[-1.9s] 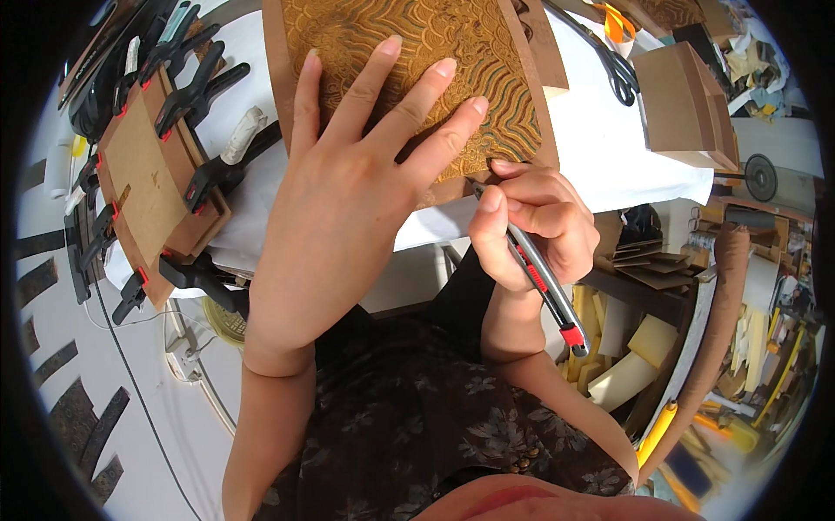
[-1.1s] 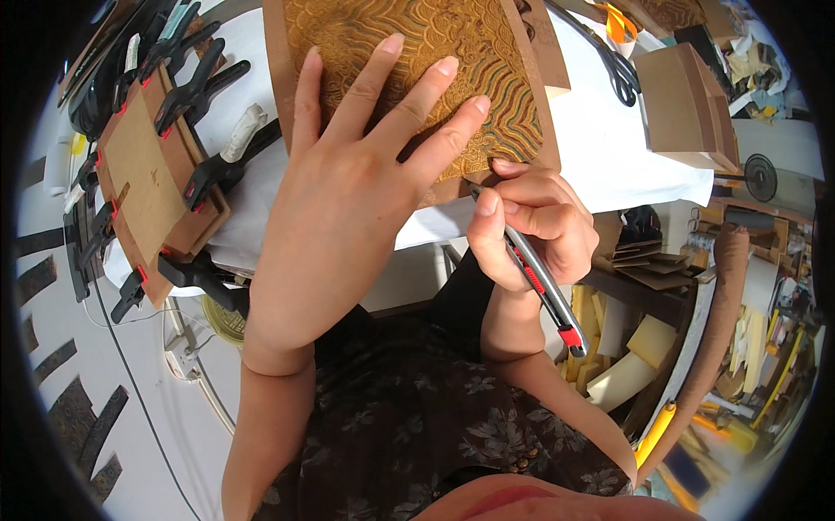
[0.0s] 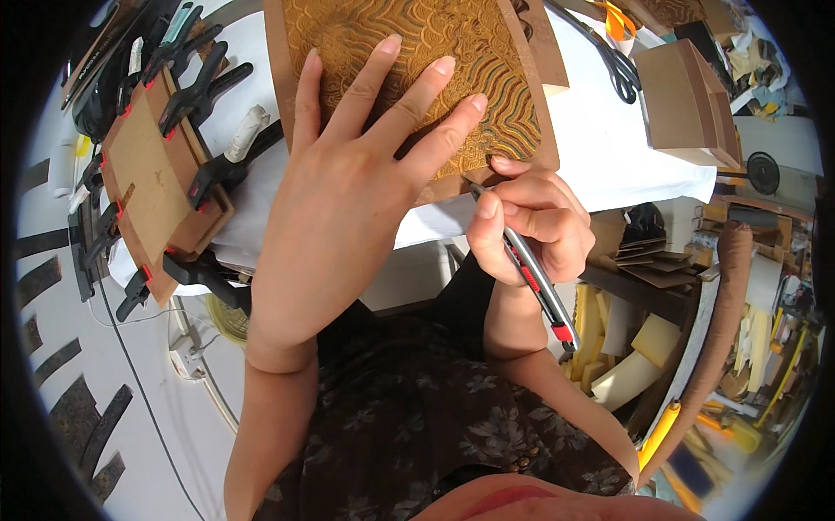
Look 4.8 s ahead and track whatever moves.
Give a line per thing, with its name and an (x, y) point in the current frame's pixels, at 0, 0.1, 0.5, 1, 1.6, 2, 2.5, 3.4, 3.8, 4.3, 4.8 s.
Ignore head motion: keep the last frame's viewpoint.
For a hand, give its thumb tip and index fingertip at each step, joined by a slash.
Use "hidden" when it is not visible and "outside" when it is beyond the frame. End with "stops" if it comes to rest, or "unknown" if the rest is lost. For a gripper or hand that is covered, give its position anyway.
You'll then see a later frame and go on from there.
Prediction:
brown box lid with gold wave-patterned fabric: (410, 69) (410, 68) (409, 66) (409, 67) (409, 68) (409, 68) (409, 69) (427, 55) (412, 66) stops
silver and red utility knife: (527, 266) (526, 267) (525, 266) (528, 264) (526, 265) (533, 267) (534, 267) (560, 262) (542, 259) stops
left hand: (402, 163)/(476, 107) (400, 163)/(476, 107) (380, 167)/(476, 106) unknown
right hand: (482, 179)/(513, 211) (478, 180)/(510, 212) (480, 178)/(511, 213) (484, 178)/(514, 213) (479, 180)/(510, 215) (486, 176)/(516, 211) (491, 178)/(520, 213) (515, 180)/(545, 204) (490, 174)/(521, 203) stops

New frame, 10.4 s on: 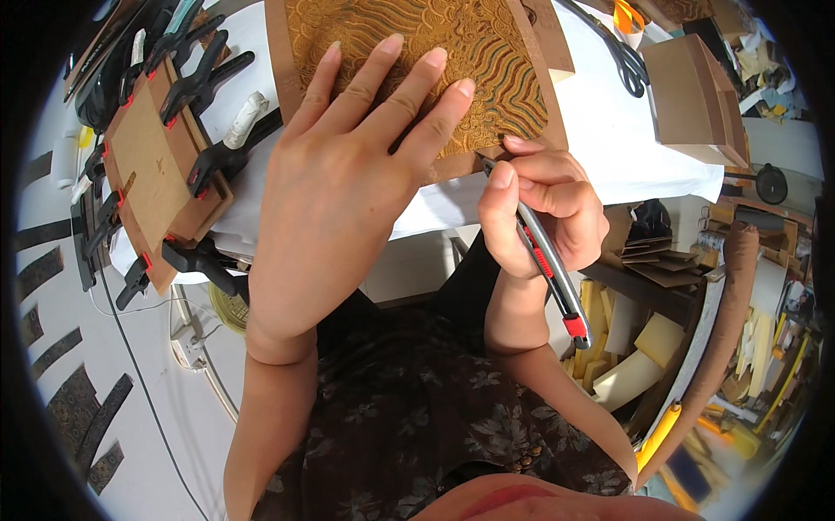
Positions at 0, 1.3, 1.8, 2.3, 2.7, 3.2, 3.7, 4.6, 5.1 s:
silver and red utility knife: (540, 251) (573, 242) (582, 240) (582, 240) (580, 240) (581, 240) (544, 248) (533, 251) (527, 252)
right hand: (495, 155)/(528, 192) (551, 178)/(576, 201) (579, 184)/(592, 201) (571, 179)/(588, 199) (566, 180)/(587, 198) (567, 177)/(586, 198) (492, 159)/(522, 192) unknown

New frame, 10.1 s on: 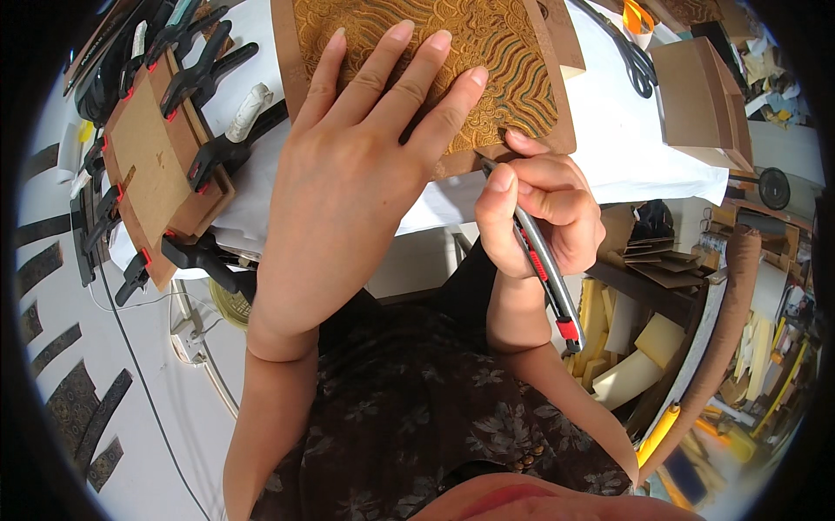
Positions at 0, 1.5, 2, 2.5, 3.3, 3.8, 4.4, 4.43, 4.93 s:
brown box lid with gold wave-patterned fabric: hidden (436, 24) (418, 36) (416, 53) (430, 47) (469, 104) (481, 91) (477, 80) (438, 60)
silver and red utility knife: (535, 253) (621, 221) (592, 233) (581, 228) (623, 222) (631, 237) (636, 197) (635, 195) (622, 179)
right hand: (496, 156)/(523, 197) (620, 154)/(623, 179) (550, 148)/(575, 181) (544, 150)/(568, 181) (636, 165)/(631, 184) (648, 180)/(615, 185) (642, 145)/(610, 153) (637, 141)/(605, 159) (617, 133)/(589, 152)

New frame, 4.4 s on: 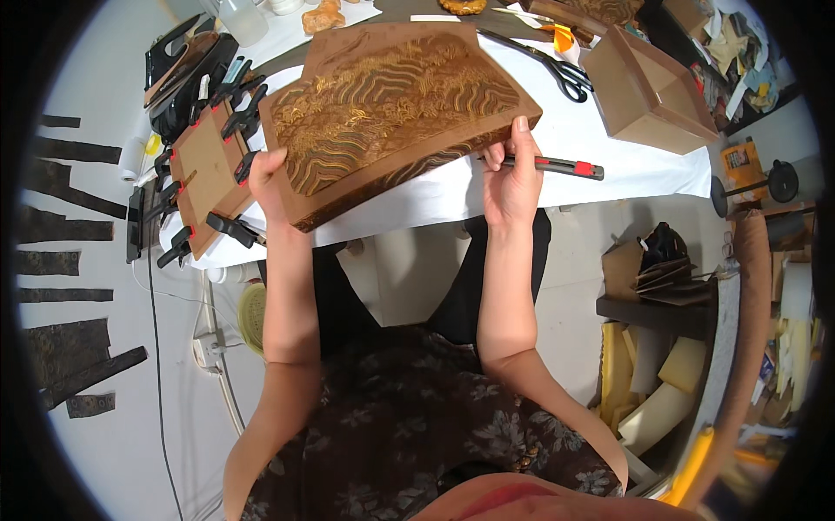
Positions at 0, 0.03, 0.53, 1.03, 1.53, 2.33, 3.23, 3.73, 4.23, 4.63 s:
brown box lid with gold wave-patterned fabric: (395, 111) (395, 107) (384, 104) (379, 104) (383, 118) stops
silver and red utility knife: (545, 164) (543, 163) (537, 158) (553, 181) (474, 198) stops
left hand: (269, 156)/(309, 116) (267, 147)/(306, 114) (430, 169)/(426, 131) (424, 146)/(425, 126) (418, 162)/(418, 145) (412, 160)/(407, 143) (417, 178)/(413, 157) (414, 169)/(413, 150) (411, 165)/(406, 146) (409, 169)/(401, 134)
right hand: (532, 120)/(509, 136) (527, 119)/(508, 141) (521, 124)/(507, 147) (578, 151)/(548, 144) (446, 155)/(471, 172) stops

